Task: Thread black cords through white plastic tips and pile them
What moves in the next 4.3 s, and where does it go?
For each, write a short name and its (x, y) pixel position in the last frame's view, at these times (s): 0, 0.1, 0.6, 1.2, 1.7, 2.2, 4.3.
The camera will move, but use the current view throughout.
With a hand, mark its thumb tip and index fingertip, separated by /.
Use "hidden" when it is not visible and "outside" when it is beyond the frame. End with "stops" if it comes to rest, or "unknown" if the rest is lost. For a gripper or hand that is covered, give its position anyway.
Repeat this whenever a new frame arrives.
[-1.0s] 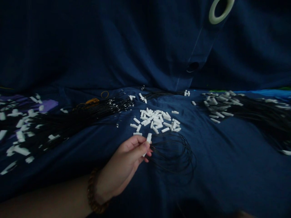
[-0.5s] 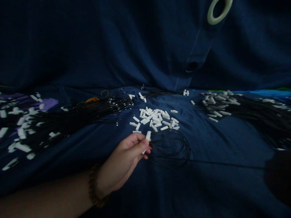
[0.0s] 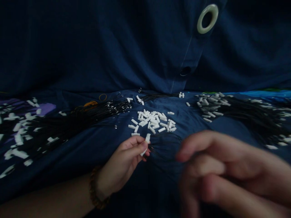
left hand: (149, 143)/(149, 146) (149, 144)/(150, 146) (148, 145)/(150, 147) (148, 146)/(150, 149) (151, 148)/(152, 151) (156, 153)/(157, 156) (159, 153)/(161, 153)
right hand: (178, 166)/(167, 161) (167, 163)/(164, 168) (167, 161)/(169, 168) (166, 161)/(171, 172) (167, 160)/(174, 175) (161, 161)/(160, 169) unknown

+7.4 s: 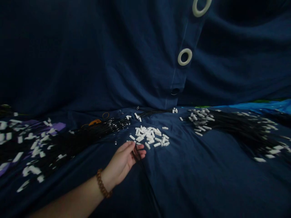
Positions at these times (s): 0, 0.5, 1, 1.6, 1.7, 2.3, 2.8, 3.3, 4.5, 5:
black cord bundle with white tip: (138, 156) (143, 168) (144, 164) (147, 169) (147, 169) (148, 171) (147, 170) (148, 171) (145, 170) (143, 167)
white plastic tip: hidden hidden (152, 147) (151, 148) (151, 149) (151, 149) (149, 151) (148, 151) (146, 152) (141, 148)
left hand: (137, 144)/(137, 144) (133, 140)/(141, 141) (141, 147)/(146, 144) (145, 150)/(150, 146) (145, 149)/(150, 146) (145, 151)/(146, 150) (146, 152)/(145, 152) (146, 152)/(147, 146) (143, 154)/(143, 149) (139, 149)/(143, 144)

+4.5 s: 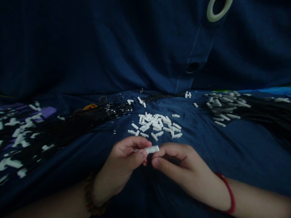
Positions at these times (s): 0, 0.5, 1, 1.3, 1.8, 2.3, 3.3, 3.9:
white plastic tip: (153, 149) (146, 142) (146, 142) (147, 142) (149, 144) (150, 145) stops
left hand: (149, 151)/(149, 144) (144, 143)/(148, 136) (144, 142)/(149, 135) (144, 143)/(149, 136) (146, 145)/(151, 138) (147, 148)/(152, 139) (147, 146)/(151, 138) (150, 147)/(153, 139)
right hand: (154, 162)/(150, 168) (192, 132)/(185, 131) unknown

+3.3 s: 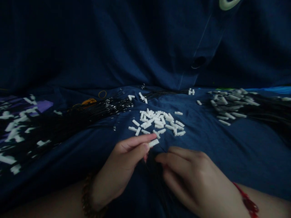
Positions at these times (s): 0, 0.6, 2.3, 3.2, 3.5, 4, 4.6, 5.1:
black cord bundle with white tip: (155, 174) (155, 177) (162, 193) (154, 178) (153, 179) (154, 180) (157, 182) (154, 179)
white plastic tip: (154, 143) (155, 144) (152, 149) (149, 148) (148, 148) (149, 148) (154, 153) (150, 146)
left hand: (150, 144)/(154, 135) (152, 146)/(156, 137) (151, 149)/(157, 142) (146, 149)/(150, 143) (146, 148)/(151, 142) (146, 150)/(148, 142) (151, 154)/(155, 146) (149, 147)/(153, 140)
right hand: (166, 168)/(161, 174) (159, 161)/(155, 167) unknown

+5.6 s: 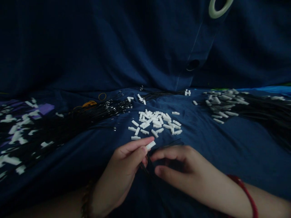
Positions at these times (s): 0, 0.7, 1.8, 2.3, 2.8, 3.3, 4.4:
black cord bundle with white tip: (153, 174) (155, 176) (154, 174) (156, 178) stops
white plastic tip: (151, 145) (150, 145) (149, 143) (150, 149) (152, 150) (154, 151) (153, 148)
left hand: (148, 147)/(152, 140) (148, 146)/(152, 139) (146, 144)/(149, 134) (148, 148)/(152, 140) (149, 150)/(152, 140) (150, 153)/(152, 142) (150, 149)/(155, 141)
right hand: (159, 168)/(148, 167) (160, 158)/(158, 166) unknown

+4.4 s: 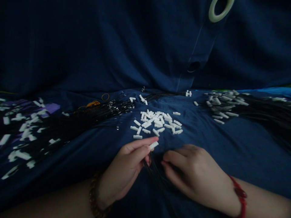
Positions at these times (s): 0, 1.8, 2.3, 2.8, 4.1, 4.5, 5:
black cord bundle with white tip: (157, 173) (168, 177) (167, 179) (163, 170) (158, 171) (158, 173) (156, 171)

